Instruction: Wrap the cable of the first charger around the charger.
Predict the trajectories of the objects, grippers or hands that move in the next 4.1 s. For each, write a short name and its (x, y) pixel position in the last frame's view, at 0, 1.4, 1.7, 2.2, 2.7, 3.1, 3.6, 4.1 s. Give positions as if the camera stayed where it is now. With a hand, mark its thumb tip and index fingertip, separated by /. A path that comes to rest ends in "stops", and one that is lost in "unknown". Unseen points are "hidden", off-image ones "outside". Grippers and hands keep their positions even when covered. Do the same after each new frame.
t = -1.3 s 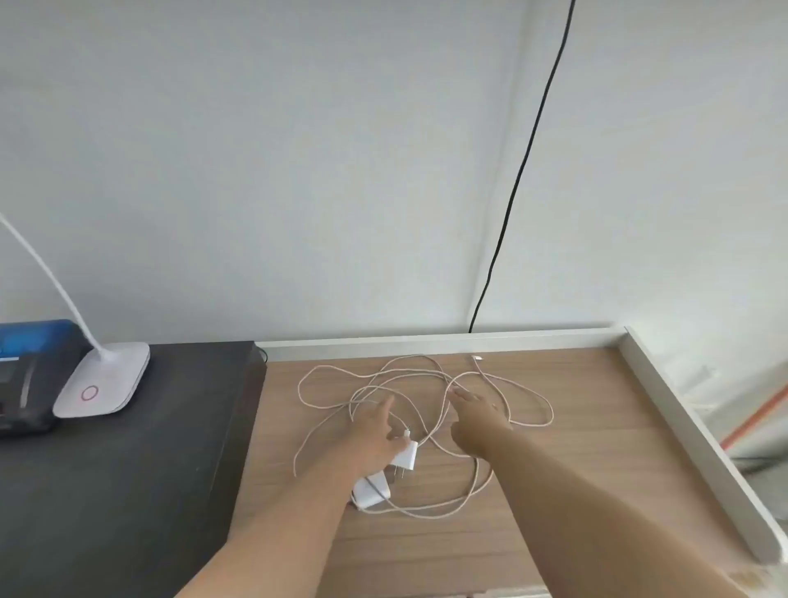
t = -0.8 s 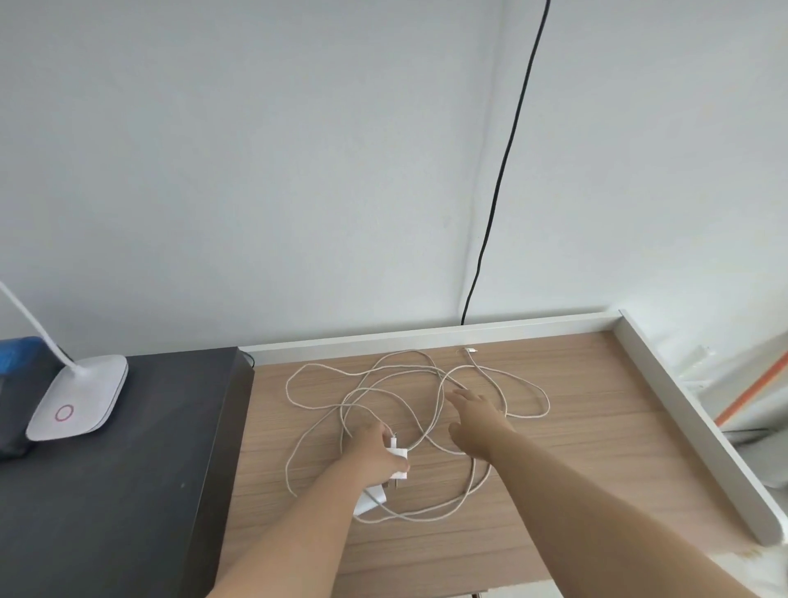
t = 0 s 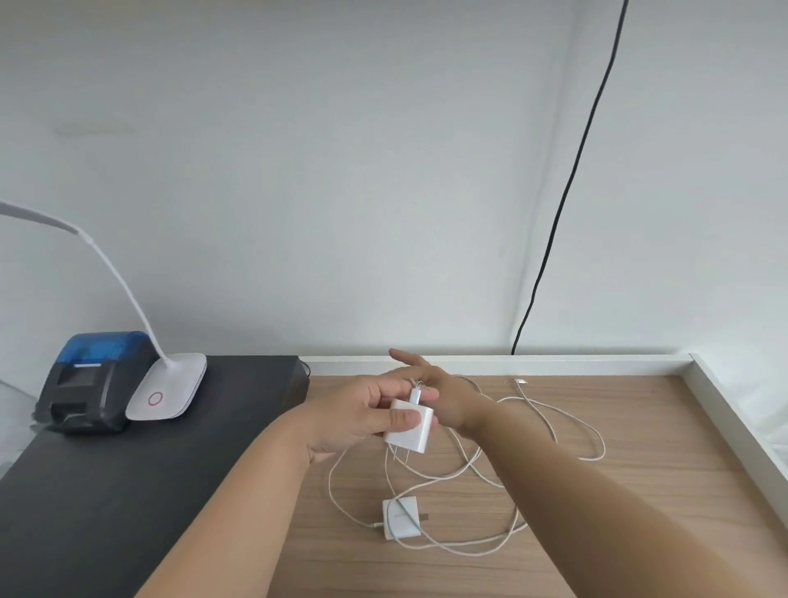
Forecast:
white charger with cable: (410, 427) (409, 488) (310, 378) (372, 382) (373, 448) (308, 346) (402, 477) (341, 373)
left hand: (416, 418)/(432, 401) (456, 425)/(461, 455) (312, 322)/(333, 297) (358, 329)/(360, 301) (404, 388)/(400, 419) (282, 303)/(299, 295) (421, 403)/(435, 433) (322, 325)/(331, 298)
right hand: (397, 403)/(376, 387) (449, 419)/(473, 413) (502, 410)/(499, 418) (421, 439)/(422, 442) (457, 369)/(456, 386) (436, 488)/(425, 485) (424, 390)/(440, 407) (439, 458)/(426, 462)

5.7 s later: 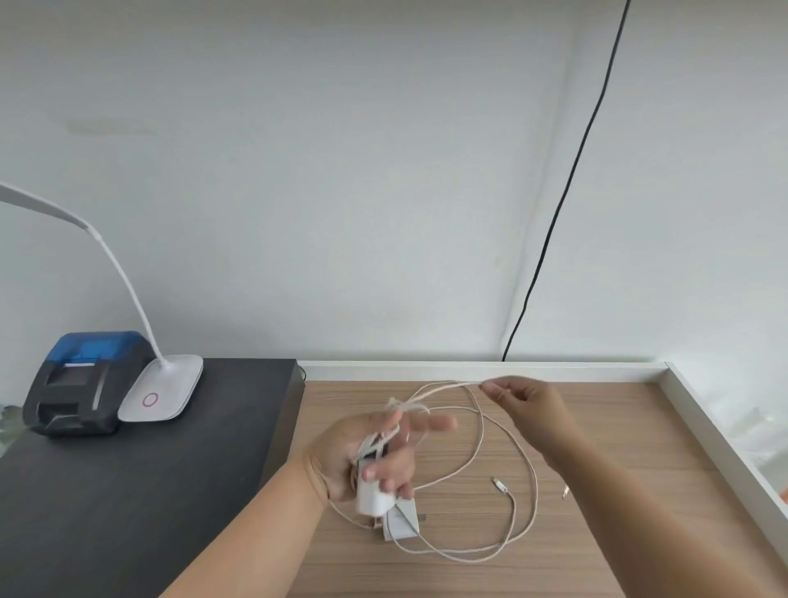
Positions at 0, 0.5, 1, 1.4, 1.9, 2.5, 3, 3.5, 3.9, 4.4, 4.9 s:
white charger with cable: (376, 485) (375, 396) (394, 499) (393, 523) (409, 479) (399, 491) (388, 502) (403, 393) (424, 343) (424, 385) (433, 435)
left hand: (411, 409)/(454, 425) (371, 348)/(362, 317) (427, 427)/(404, 462) (441, 452)/(423, 481) (425, 464)/(435, 448) (423, 505)/(411, 485) (410, 491)/(405, 491) (409, 393)/(421, 370) (431, 350)/(422, 326) (434, 390)/(423, 351) (427, 429)/(441, 392)
right hand: (484, 383)/(481, 392) (435, 475)/(430, 484) (451, 415)/(431, 404) (455, 475)/(407, 427) (449, 445)/(453, 450) (455, 465)/(446, 467) (425, 488)/(406, 453) (465, 398)/(457, 401) (476, 391)/(470, 388) (449, 414)/(460, 427) (454, 389)/(462, 392)

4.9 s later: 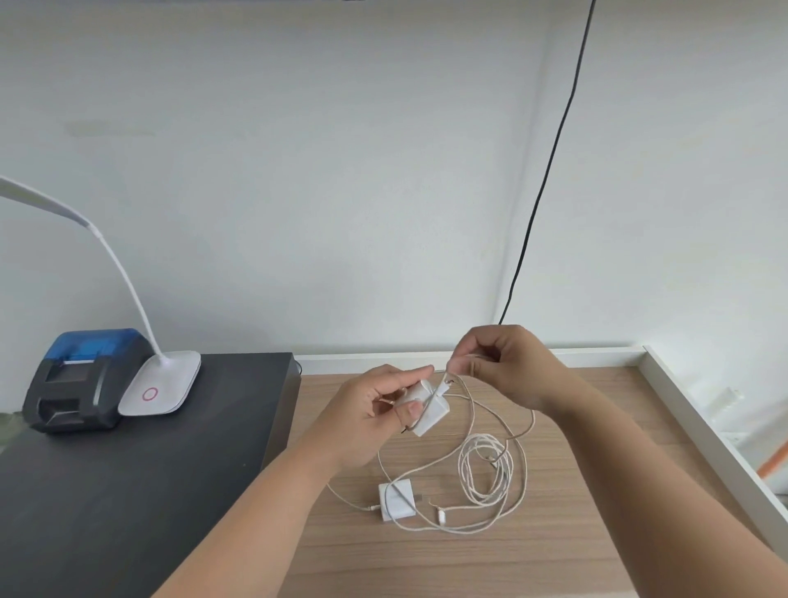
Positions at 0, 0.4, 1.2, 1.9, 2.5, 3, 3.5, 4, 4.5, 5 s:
white charger with cable: (426, 407) (414, 366) (405, 375) (417, 387) (436, 414) (404, 343) (409, 353) (414, 370) (430, 394) (438, 424)
left hand: (420, 402)/(432, 368) (411, 369)/(404, 343) (409, 382)/(396, 359) (419, 385)/(411, 368) (432, 409)/(431, 389) (400, 345)/(389, 334) (400, 354)/(395, 341) (412, 373)/(404, 357) (428, 394)/(423, 379) (432, 430)/(423, 394)
right hand: (444, 364)/(452, 367) (433, 375)/(415, 380) (433, 376)/(435, 382) (433, 374)/(440, 380) (445, 372)/(443, 382) (434, 410)/(430, 420) (456, 376)/(453, 382) (437, 366)/(435, 369) (436, 368)/(437, 369) (437, 388)/(433, 397)

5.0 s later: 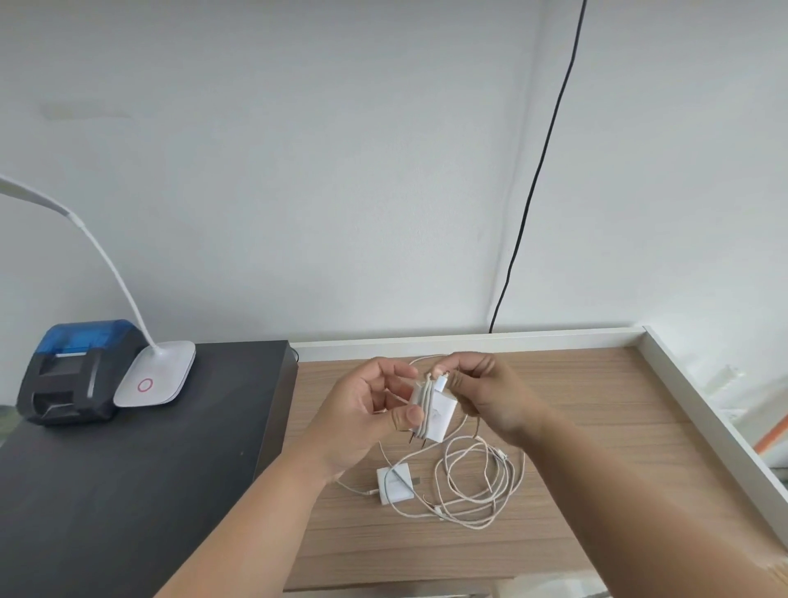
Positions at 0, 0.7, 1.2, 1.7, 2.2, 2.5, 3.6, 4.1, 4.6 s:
white charger with cable: (432, 411) (418, 360) (435, 379) (429, 374) (436, 396) (426, 372) (420, 383) (401, 343) (395, 327)
left hand: (426, 417)/(417, 380) (410, 363)/(402, 342) (434, 377)/(427, 353) (438, 391)/(425, 352) (432, 417)/(433, 377) (421, 390)/(419, 355) (415, 393)/(418, 361) (393, 350)/(392, 331) (389, 330)/(388, 314)
right hand: (432, 374)/(428, 383) (444, 393)/(437, 395) (444, 398)/(444, 396) (446, 396)/(467, 392) (448, 357)/(454, 359) (443, 383)/(439, 394) (443, 373)/(437, 383) (424, 385)/(421, 382) (440, 435)/(442, 426)

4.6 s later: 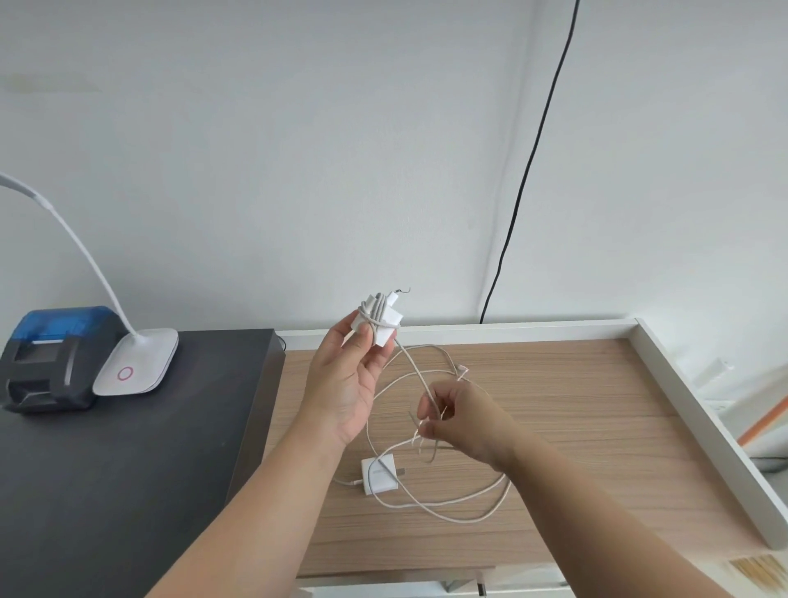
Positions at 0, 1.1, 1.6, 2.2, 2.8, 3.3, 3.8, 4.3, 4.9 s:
white charger with cable: (378, 319) (429, 386) (433, 395) (412, 357) (435, 390) (437, 376) (409, 351) (439, 393) (424, 358)
left hand: (370, 323)/(371, 305) (417, 385)/(428, 363) (423, 395)/(432, 374) (406, 361)/(404, 338) (428, 394)/(439, 370) (432, 381)/(436, 354) (402, 351)/(401, 331) (433, 398)/(444, 370) (409, 357)/(418, 339)
right hand: (422, 429)/(424, 421) (442, 340)/(430, 330) (461, 344)/(452, 343) (415, 410)/(399, 403) (445, 364)/(457, 380) (442, 388)/(442, 404) (426, 412)/(426, 430) (464, 346)/(467, 348) (427, 369)/(419, 387)

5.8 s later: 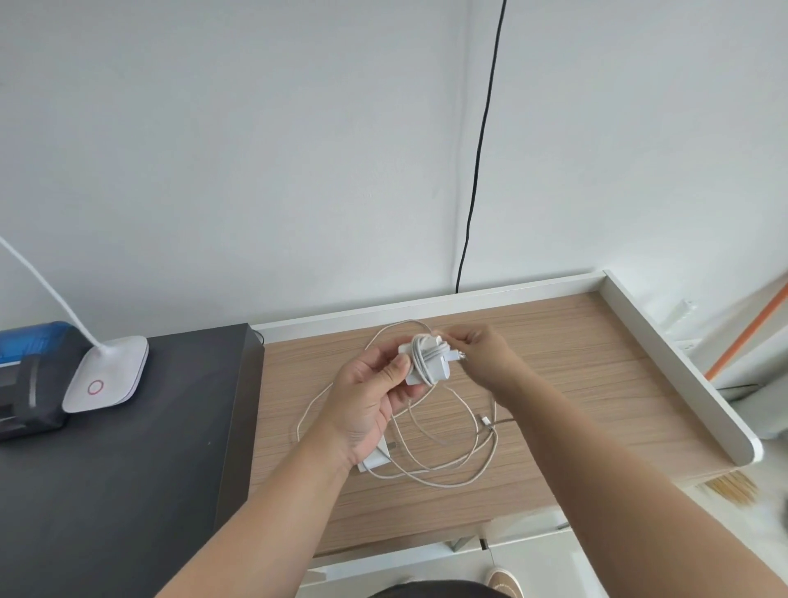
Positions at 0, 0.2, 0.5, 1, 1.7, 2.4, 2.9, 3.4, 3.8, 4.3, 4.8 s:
white charger with cable: (426, 359) (407, 346) (402, 346) (426, 383) (406, 333) (421, 370) (425, 395) (417, 390) (397, 343) (399, 321) (409, 325)
left hand: (409, 359)/(420, 342) (394, 347)/(397, 331) (395, 346)/(390, 326) (419, 383)/(432, 354) (393, 334)/(375, 303) (416, 373)/(414, 346) (419, 393)/(422, 370) (402, 391)/(407, 365) (379, 342)/(381, 322) (388, 321)/(378, 304) (392, 329)/(385, 312)
right hand: (430, 335)/(427, 353) (425, 382)/(422, 394) (416, 389)/(418, 393) (431, 355)/(448, 360) (425, 383)/(412, 401) (440, 337)/(450, 342) (432, 354)/(434, 358) (416, 348)/(414, 361) (408, 361)/(403, 387) (429, 365)/(432, 377) (455, 346)/(459, 356)

